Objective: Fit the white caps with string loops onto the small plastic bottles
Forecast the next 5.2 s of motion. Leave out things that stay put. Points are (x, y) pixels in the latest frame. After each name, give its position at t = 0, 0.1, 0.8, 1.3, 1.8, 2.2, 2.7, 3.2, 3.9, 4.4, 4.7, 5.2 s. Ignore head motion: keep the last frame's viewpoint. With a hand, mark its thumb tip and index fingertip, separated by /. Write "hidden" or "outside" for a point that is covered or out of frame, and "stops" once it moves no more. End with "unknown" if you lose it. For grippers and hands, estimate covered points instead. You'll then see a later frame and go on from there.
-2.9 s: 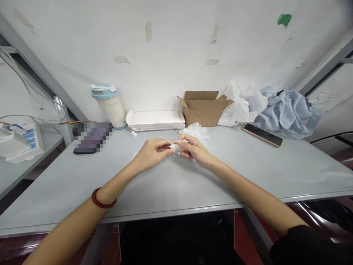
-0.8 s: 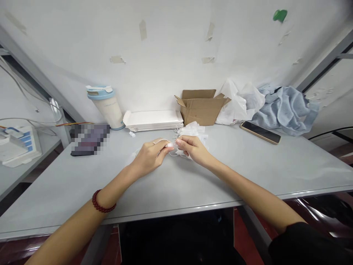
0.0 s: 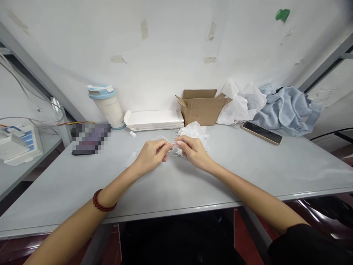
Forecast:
small translucent plastic bottle: (176, 146) (176, 146) (183, 132) hidden hidden hidden hidden hidden hidden hidden hidden hidden
white cap with string loop: (172, 146) (170, 146) (176, 131) hidden hidden hidden hidden hidden hidden hidden hidden hidden
small translucent plastic bottle: hidden hidden hidden (139, 159) (139, 159) (139, 159) (141, 160) (153, 152) (166, 143) (168, 147) (169, 145) (173, 143)
white cap with string loop: (133, 134) (133, 134) (133, 134) (134, 134) (139, 136) (145, 132) (145, 132) (145, 132) (156, 139) (160, 140) (161, 142) (164, 143)
left hand: (173, 144)/(167, 157) (173, 146)/(167, 156) (161, 139)/(162, 141) (135, 135)/(138, 133) (140, 137)/(143, 135) (149, 133)/(149, 132) (148, 132)/(148, 131) (148, 132)/(149, 130) (159, 139)/(160, 137) (164, 142)/(165, 140) (165, 142)/(165, 145) (168, 145)/(168, 142)
right hand: (176, 141)/(175, 147) (176, 140)/(178, 149) (184, 130)/(182, 135) (196, 125)/(191, 118) (192, 128)/(187, 127) (149, 159)/(143, 154) (141, 164)/(139, 161) (150, 160)/(151, 159) (169, 151)/(168, 150) (170, 154)/(171, 150) (173, 146)/(173, 144) (176, 137)/(177, 140)

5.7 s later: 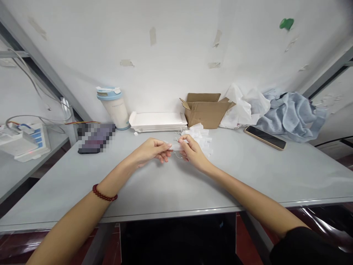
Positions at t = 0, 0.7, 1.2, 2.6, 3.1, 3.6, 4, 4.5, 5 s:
small plastic bottle with white looped cap: hidden (194, 166) (197, 171) (196, 176) stops
left hand: (175, 145)/(171, 155) (175, 143)/(172, 153) (177, 147)/(176, 151) (177, 144)/(175, 147) (178, 145)/(173, 157) (176, 150)/(176, 152) (179, 146)/(175, 158) (176, 149)/(170, 159) (179, 147)/(173, 159)

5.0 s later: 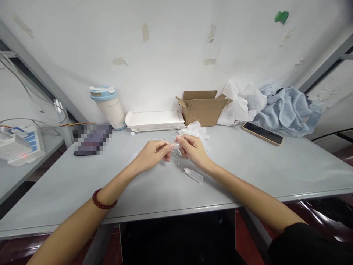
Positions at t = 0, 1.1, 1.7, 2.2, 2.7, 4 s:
small translucent plastic bottle: (176, 145) (174, 141) (174, 145) (182, 136) (189, 136) hidden
white cap with string loop: (172, 146) (168, 141) (169, 146) (175, 135) (182, 135) hidden
white cap with string loop: (132, 134) (132, 134) (132, 134) (132, 133) (134, 136) (146, 134)
left hand: (175, 145)/(170, 158) (171, 142)/(173, 140) (171, 142)/(168, 149) (134, 132)/(137, 132) (134, 136)/(138, 135) (150, 135)/(149, 137)
right hand: (177, 135)/(177, 145) (175, 142)/(172, 138) (174, 146)/(169, 144) (180, 138)/(179, 134) (188, 136)/(185, 134) (120, 172)/(133, 154)

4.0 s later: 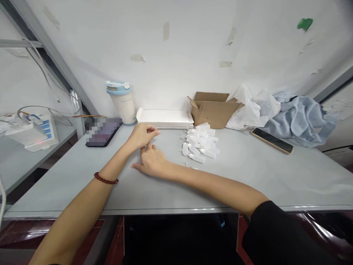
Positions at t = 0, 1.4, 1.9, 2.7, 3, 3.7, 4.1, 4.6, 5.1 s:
small translucent plastic bottle: (142, 154) (184, 144) (184, 144) (185, 147) (185, 149) (186, 149) (187, 147) (181, 139) (180, 140)
white cap with string loop: (158, 131) (179, 137) (183, 142) (186, 145) (186, 147) (188, 147) (189, 147) (180, 139) (178, 141)
left hand: (160, 132)/(158, 134) (181, 137)/(178, 139) (186, 143)/(184, 145) (185, 144)/(186, 145) (187, 147)/(186, 146) (187, 147)/(187, 150) (188, 151)/(186, 155) (181, 137)/(179, 142) (182, 136)/(173, 150)
right hand: (130, 166)/(142, 149) (185, 146)/(179, 137) (184, 143)/(180, 141) (186, 139)/(187, 153) (187, 138)/(191, 150) (187, 137)/(186, 146) (188, 138)/(186, 145) (187, 138)/(183, 142) (186, 142)/(181, 140)

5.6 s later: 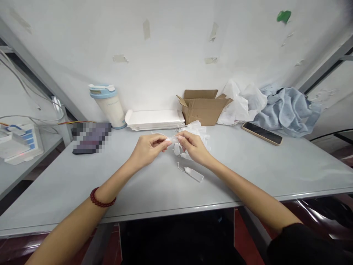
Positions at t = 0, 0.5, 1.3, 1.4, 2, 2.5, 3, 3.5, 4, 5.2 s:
small translucent plastic bottle: (174, 140) (174, 140) (175, 140) (174, 141) (176, 143) (176, 143) (175, 140) (181, 133) stops
white cap with string loop: (169, 140) (169, 141) (170, 141) (170, 142) (171, 145) (171, 145) (170, 140) (175, 133) stops
left hand: (172, 142)/(170, 146) (172, 139)/(170, 150) (172, 143)/(171, 147) (173, 142)/(171, 150) (173, 146)/(166, 157) (174, 147)/(168, 154) (173, 139)/(169, 153) (166, 136)/(167, 135) (167, 138)/(170, 141) (167, 139)/(170, 142)
right hand: (177, 136)/(175, 142) (177, 136)/(175, 141) (177, 135)/(181, 145) (177, 137)/(177, 144) (177, 136)/(178, 145) (177, 138)/(177, 146) (176, 142)/(172, 139) (181, 136)/(175, 131) (182, 136)/(175, 131) (181, 137)/(174, 134)

